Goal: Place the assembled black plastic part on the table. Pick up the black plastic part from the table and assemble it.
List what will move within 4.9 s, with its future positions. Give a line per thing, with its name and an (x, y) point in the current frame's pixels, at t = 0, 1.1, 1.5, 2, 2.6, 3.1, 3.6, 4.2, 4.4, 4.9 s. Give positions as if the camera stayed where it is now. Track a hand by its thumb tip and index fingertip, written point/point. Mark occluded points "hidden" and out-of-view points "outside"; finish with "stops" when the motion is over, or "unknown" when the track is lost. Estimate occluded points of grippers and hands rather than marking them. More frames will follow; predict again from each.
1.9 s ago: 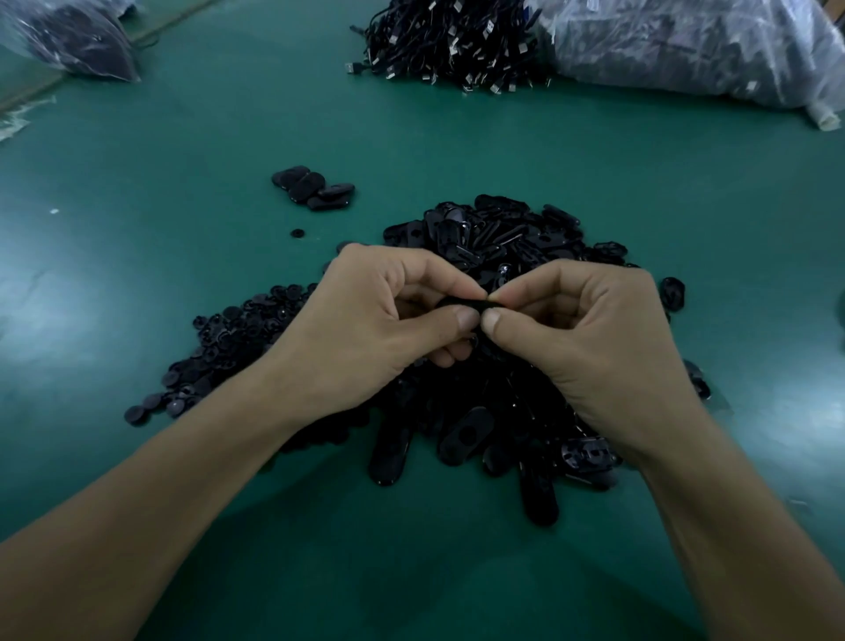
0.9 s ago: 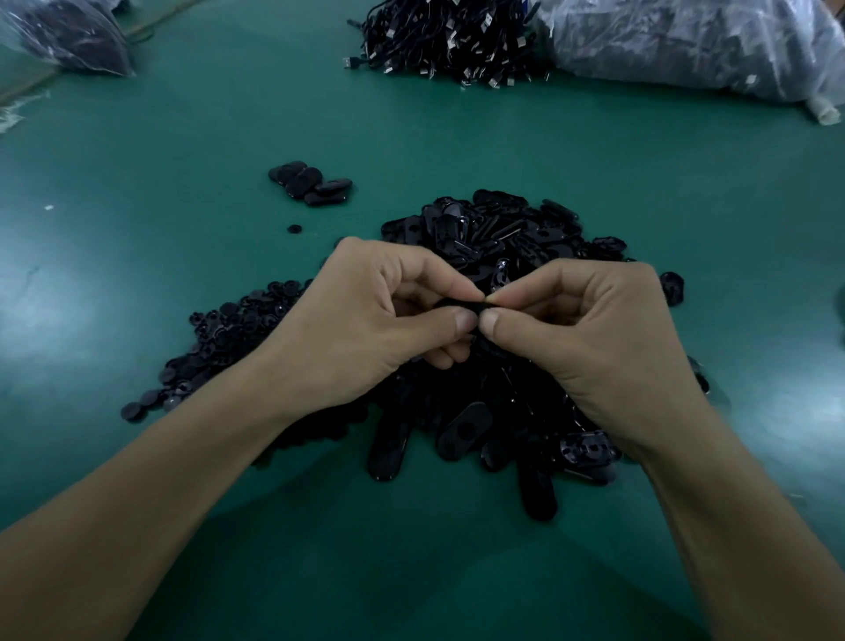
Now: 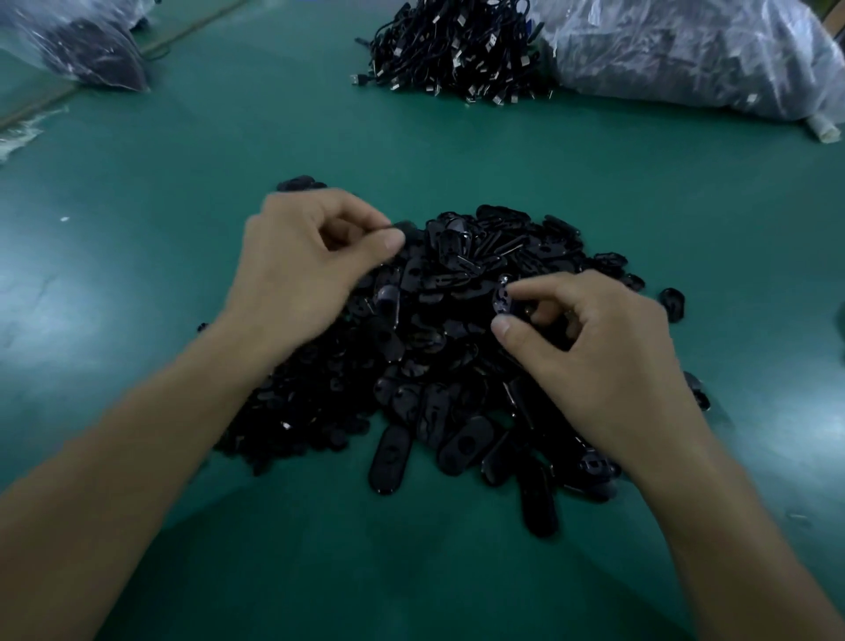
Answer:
black oval plastic part: (400, 233) (346, 203) (329, 194) stops
black oval plastic part: hidden hidden (465, 271) (438, 264) (376, 232) (390, 235) (414, 234) (384, 229) (375, 229) (385, 255)
left hand: (402, 232)/(393, 236) (392, 174)/(394, 200) (459, 261)/(470, 261) (415, 257)/(427, 258) (361, 221)/(357, 225) (373, 233)/(369, 232) (394, 235)/(400, 222) (381, 229)/(364, 209) (378, 235)/(384, 194) (393, 247)/(379, 217)
right hand: (498, 317)/(503, 285) (502, 308)/(503, 322) (486, 288)/(477, 290) (493, 286)/(481, 286) (352, 333)/(366, 325) (352, 331)/(352, 332) (412, 314)/(406, 319) (355, 346)/(347, 352) (355, 357)/(350, 364) (399, 341)/(377, 315)

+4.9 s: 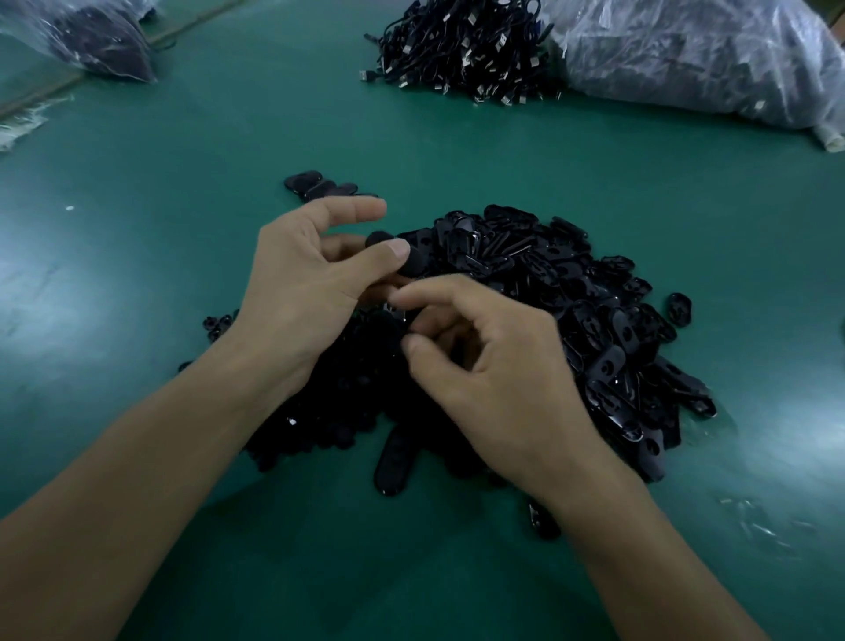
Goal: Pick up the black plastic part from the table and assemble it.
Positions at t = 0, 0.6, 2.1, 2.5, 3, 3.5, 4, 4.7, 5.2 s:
black oval plastic part: (395, 254) (448, 272) (466, 283) (473, 286) (472, 293) stops
left hand: (403, 246)/(391, 215) (457, 277)/(445, 255) (466, 307)/(476, 266) (469, 304)/(484, 267) (472, 306)/(487, 276) (467, 302)/(463, 299) stops
right hand: (409, 340)/(388, 314) (503, 288)/(494, 271) (482, 287)/(492, 280) (482, 292)/(494, 270) (477, 300)/(485, 291) (478, 301)/(477, 289) stops

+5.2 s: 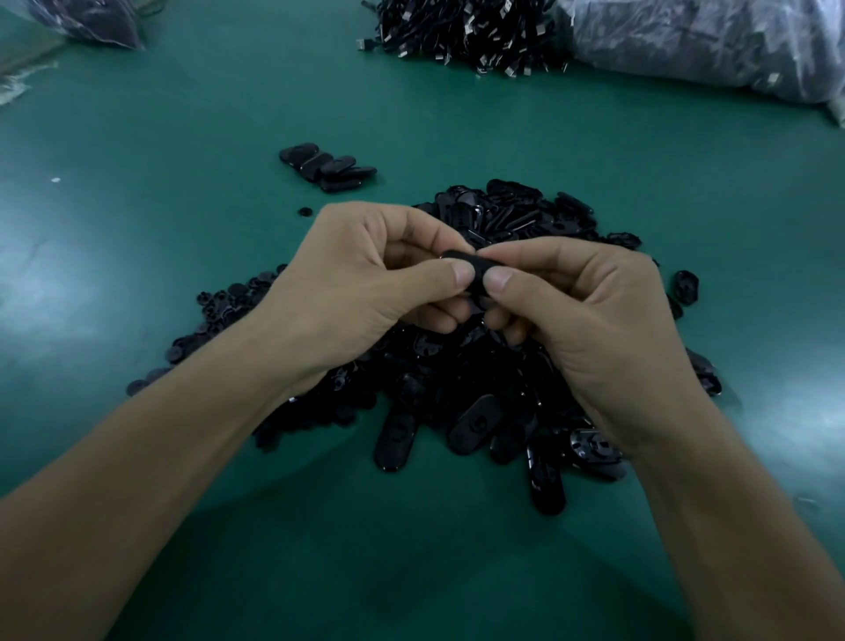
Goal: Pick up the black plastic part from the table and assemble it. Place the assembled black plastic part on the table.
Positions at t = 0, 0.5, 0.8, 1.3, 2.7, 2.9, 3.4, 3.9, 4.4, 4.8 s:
black oval plastic part: (473, 267) (476, 273) (476, 278) (478, 278) (469, 283) (441, 259) (321, 162) (330, 158) stops
left hand: (465, 276)/(469, 272) (477, 285)/(475, 271) (479, 288)/(476, 276) (476, 287)/(473, 275) (464, 290)/(459, 282) (437, 261)/(432, 256) (313, 149)/(314, 154) (328, 131)/(310, 143) (329, 105)/(329, 115) (480, 257)/(486, 238)
right hand: (483, 278)/(478, 261) (483, 286)/(484, 274) (479, 294)/(484, 282) (481, 290)/(482, 277) (497, 284)/(480, 270) (514, 266)/(502, 253) (477, 315)/(495, 278) (478, 302)/(485, 264) (508, 279)/(506, 281) (491, 273)/(484, 288)

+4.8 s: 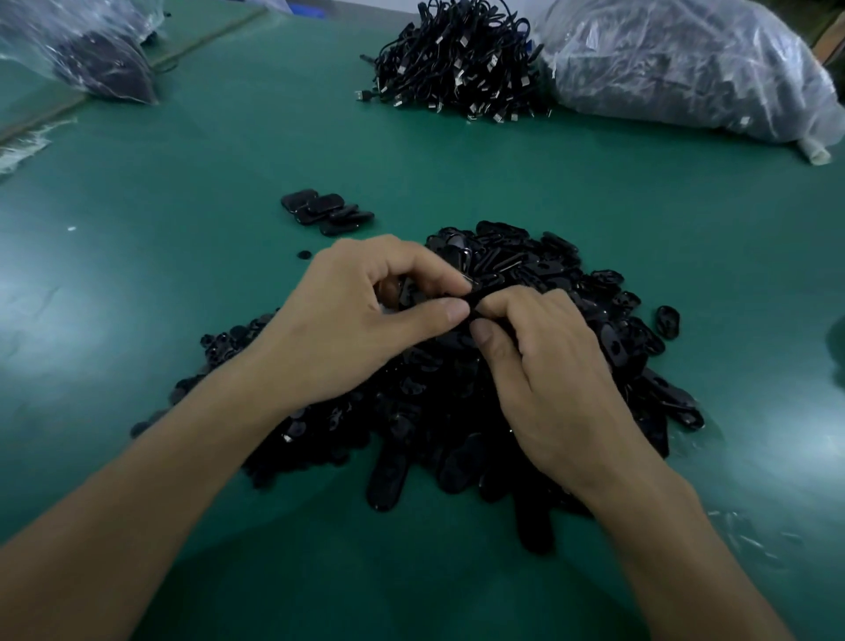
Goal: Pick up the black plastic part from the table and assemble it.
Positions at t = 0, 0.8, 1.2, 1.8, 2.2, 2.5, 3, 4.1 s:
black oval plastic part: (473, 299) (378, 266) (381, 264) (386, 264) (393, 264) (428, 293) (459, 306) (462, 302)
left hand: (465, 304)/(470, 287) (367, 249)/(366, 256) (374, 255)/(373, 254) (371, 257)/(379, 252) (377, 256)/(383, 253) (412, 283)/(419, 281) (437, 299)/(449, 296) (437, 297)/(449, 291)
right hand: (476, 317)/(470, 330) (362, 367)/(376, 360) (349, 369)/(351, 363) (353, 377)/(351, 371) (391, 318)/(384, 331) (486, 306)/(475, 290) (484, 322)/(500, 311) (502, 295)/(509, 293)

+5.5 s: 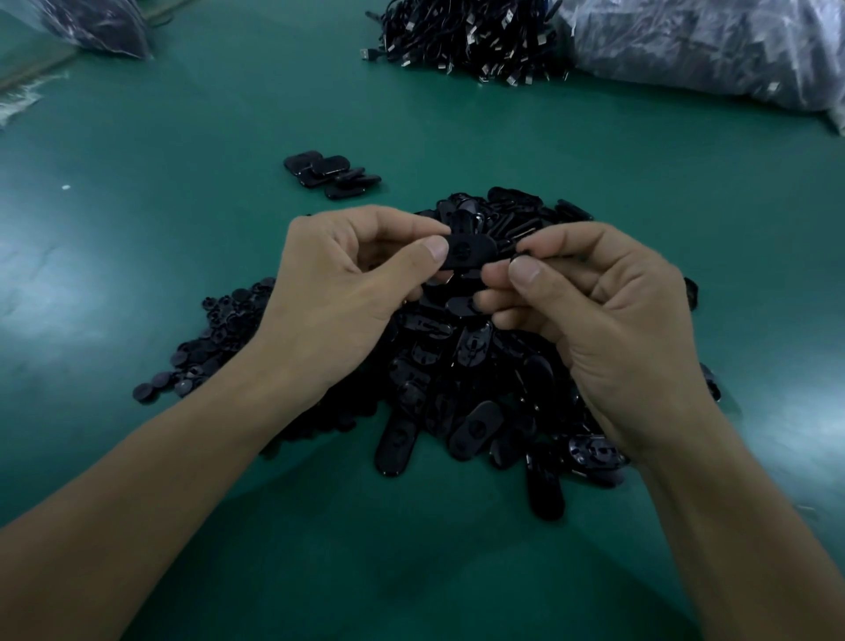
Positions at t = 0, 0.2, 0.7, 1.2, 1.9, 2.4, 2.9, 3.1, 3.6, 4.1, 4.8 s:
black oval plastic part: (466, 251) (468, 252) (480, 263) (486, 262) (487, 257) (475, 253) (475, 249) (478, 248) (482, 264) (482, 269) (480, 254)
small round black plastic button: (516, 256) (508, 258) (506, 260) (504, 258) (523, 244) (511, 248) (519, 250) (517, 251) (501, 266) (492, 272) (514, 250)
left hand: (441, 243)/(451, 235) (441, 245)/(451, 235) (461, 256)/(471, 248) (475, 256)/(486, 244) (465, 254)/(475, 247) (444, 245)/(458, 238) (448, 239)/(462, 231) (455, 238)/(468, 225) (465, 256)/(475, 243) (469, 263)/(481, 257) (450, 255)/(462, 248)
right hand: (517, 265)/(522, 253) (509, 264)/(516, 256) (506, 267)/(503, 269) (500, 264)/(506, 267) (521, 249)/(528, 247) (523, 248)/(510, 230) (521, 257)/(546, 232) (519, 261)/(539, 241) (498, 271)/(505, 258) (494, 276)/(491, 266) (505, 264)/(521, 257)

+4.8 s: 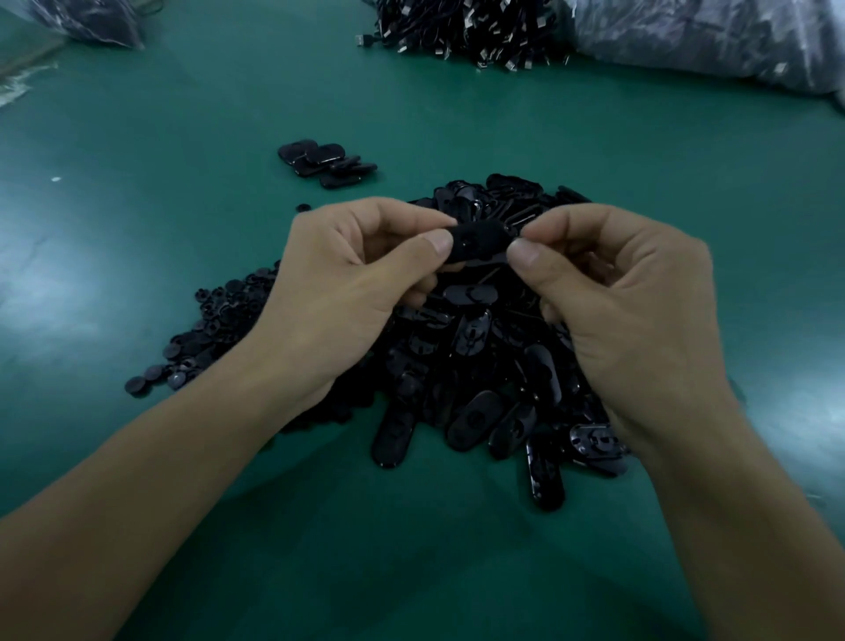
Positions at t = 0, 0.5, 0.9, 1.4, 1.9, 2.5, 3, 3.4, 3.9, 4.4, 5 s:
black oval plastic part: (477, 239) (484, 241) (470, 260) (463, 247) (474, 257) (474, 267) (478, 259) (471, 264) (475, 265) (474, 269) (473, 274)
left hand: (446, 242)/(458, 233) (468, 264)/(467, 230) (480, 286)/(482, 239) (457, 235)/(450, 241) (469, 270)/(473, 244) (470, 277)/(478, 255) (469, 263)/(479, 251) (470, 275)/(466, 260) (475, 273)/(472, 256) (481, 278)/(475, 256) (481, 283)/(474, 262)
right hand: (503, 250)/(519, 241) (508, 248)/(519, 234) (501, 253)/(510, 239) (487, 262)/(494, 251) (490, 258)/(497, 244) (485, 269)/(485, 259) (483, 267)/(491, 238) (483, 268)/(483, 255) (484, 279)/(486, 263) (484, 277)/(488, 268) (483, 282)/(487, 273)

